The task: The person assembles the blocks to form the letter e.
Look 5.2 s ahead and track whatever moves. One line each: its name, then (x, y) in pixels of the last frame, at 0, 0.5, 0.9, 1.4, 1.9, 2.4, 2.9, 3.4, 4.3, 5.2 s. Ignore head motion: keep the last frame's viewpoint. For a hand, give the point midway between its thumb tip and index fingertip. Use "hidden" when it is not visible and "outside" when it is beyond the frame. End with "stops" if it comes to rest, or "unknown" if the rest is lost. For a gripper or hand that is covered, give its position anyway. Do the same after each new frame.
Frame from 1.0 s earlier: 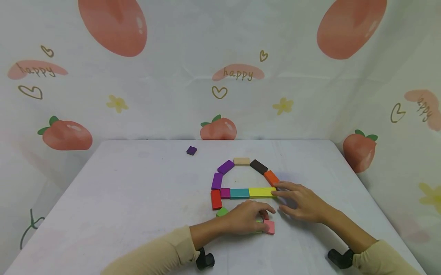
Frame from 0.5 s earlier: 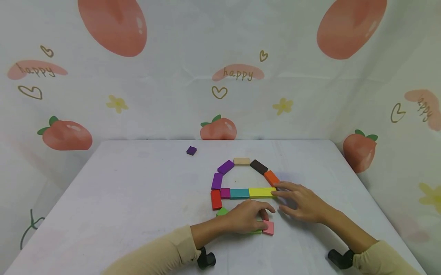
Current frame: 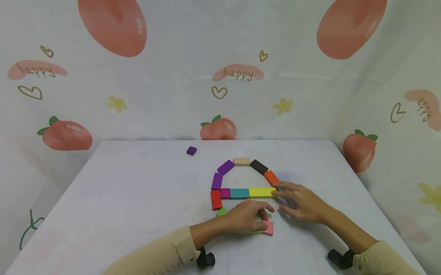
small dark purple square block: (192, 150) (192, 150) (192, 150) (192, 150) (192, 150) (191, 151) (191, 158) (193, 160) (219, 165) (271, 214)
left hand: (270, 223) (266, 215) (228, 169) (185, 147) (186, 150) (186, 151) (189, 155) (192, 157) (219, 162) (274, 211)

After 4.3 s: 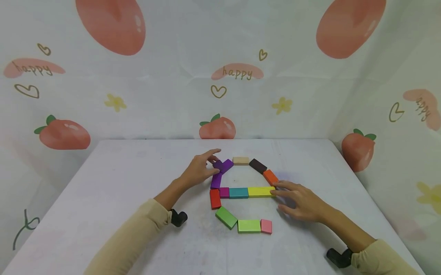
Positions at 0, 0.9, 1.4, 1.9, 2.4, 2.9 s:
small dark purple square block: (218, 164) (270, 214) (279, 225) stops
left hand: (218, 161) (273, 210) (283, 223) stops

